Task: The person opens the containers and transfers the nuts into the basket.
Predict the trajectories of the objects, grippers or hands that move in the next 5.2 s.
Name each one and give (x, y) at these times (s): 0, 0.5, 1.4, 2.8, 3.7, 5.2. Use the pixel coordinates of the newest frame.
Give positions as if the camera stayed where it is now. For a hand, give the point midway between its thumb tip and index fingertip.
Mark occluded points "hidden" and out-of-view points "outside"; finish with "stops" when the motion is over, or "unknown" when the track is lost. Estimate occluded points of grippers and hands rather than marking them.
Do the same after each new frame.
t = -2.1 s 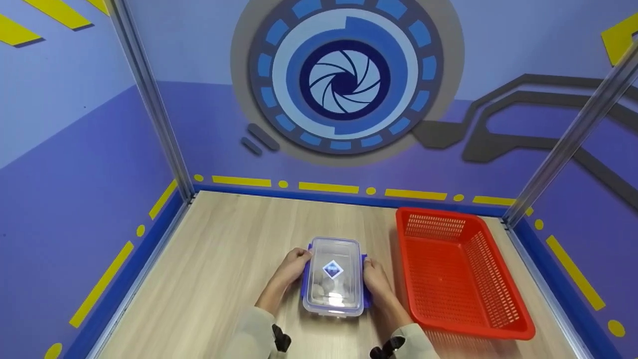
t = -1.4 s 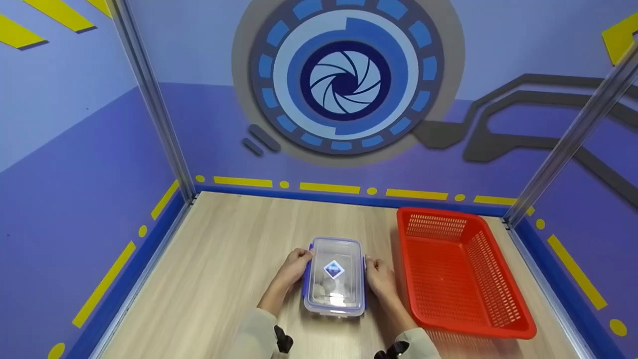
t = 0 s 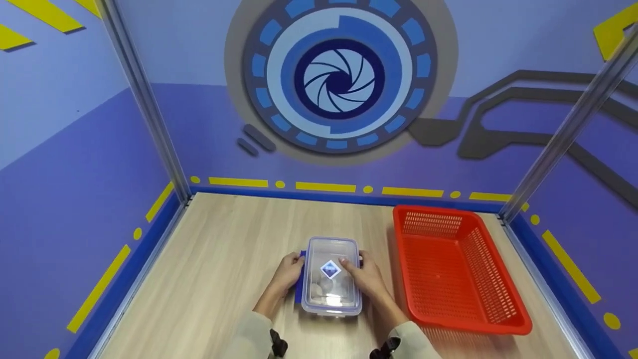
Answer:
right hand: (352, 258) (351, 257) (351, 257) (360, 274) stops

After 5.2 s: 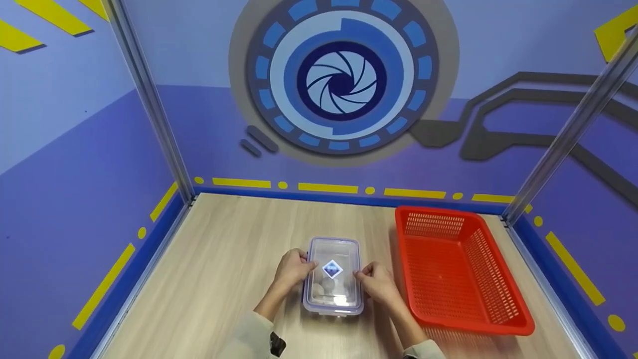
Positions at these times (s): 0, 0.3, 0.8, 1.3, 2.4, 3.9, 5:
clear plastic lid with blue rim: (333, 273) (333, 272) (332, 261) (326, 249) (308, 229) (295, 219) (282, 230)
left hand: (315, 265) (315, 263) (312, 252) (306, 239) (287, 218) (267, 212) (259, 228)
right hand: (361, 277) (362, 277) (361, 266) (355, 255) (338, 236) (329, 227) (318, 238)

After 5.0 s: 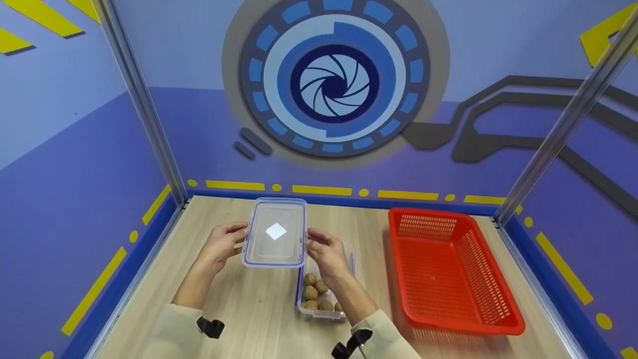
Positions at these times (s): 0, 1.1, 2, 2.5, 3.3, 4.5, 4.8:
clear plastic lid with blue rim: (276, 232) (252, 254) (245, 263) (244, 266) (244, 274) stops
left hand: (253, 231) (229, 251) (224, 261) (223, 263) (224, 271) stops
right hand: (311, 240) (280, 262) (274, 270) (273, 273) (274, 281) (271, 284) (268, 283)

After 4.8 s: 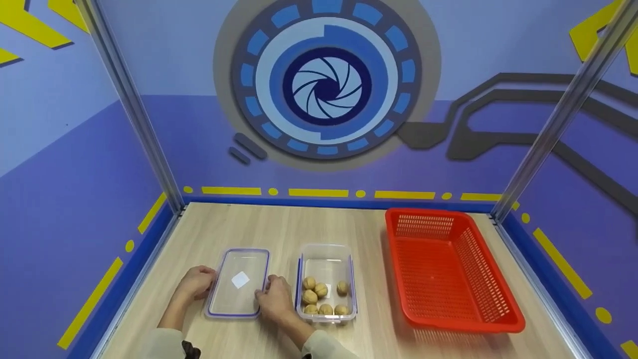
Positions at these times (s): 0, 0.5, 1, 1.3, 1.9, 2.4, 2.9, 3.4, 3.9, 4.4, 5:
left hand: (221, 277) (240, 256) (262, 247) (275, 245) (293, 248) (300, 255) (305, 263) stops
right hand: (266, 288) (263, 288) (286, 269) (303, 258) (320, 260) (317, 268) (316, 276) (316, 279) (315, 280) stops

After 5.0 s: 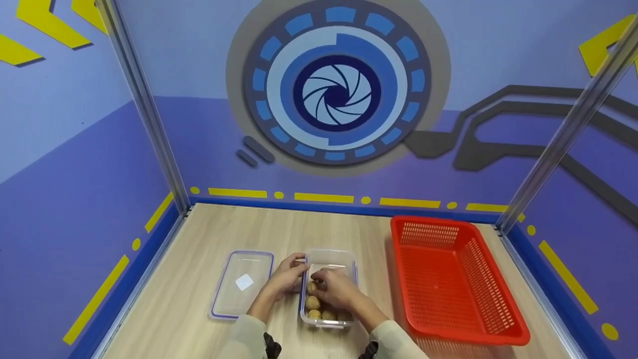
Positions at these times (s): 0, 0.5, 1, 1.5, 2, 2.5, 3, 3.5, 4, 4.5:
walnut: (312, 287) (312, 289) (313, 288) (312, 286) (314, 282) (332, 271) (366, 261) (398, 252) (415, 252) (420, 256)
right hand: (316, 288) (316, 290) (318, 289) (317, 289) (317, 286) (335, 275) (367, 264) (402, 257) (419, 255) (424, 259)

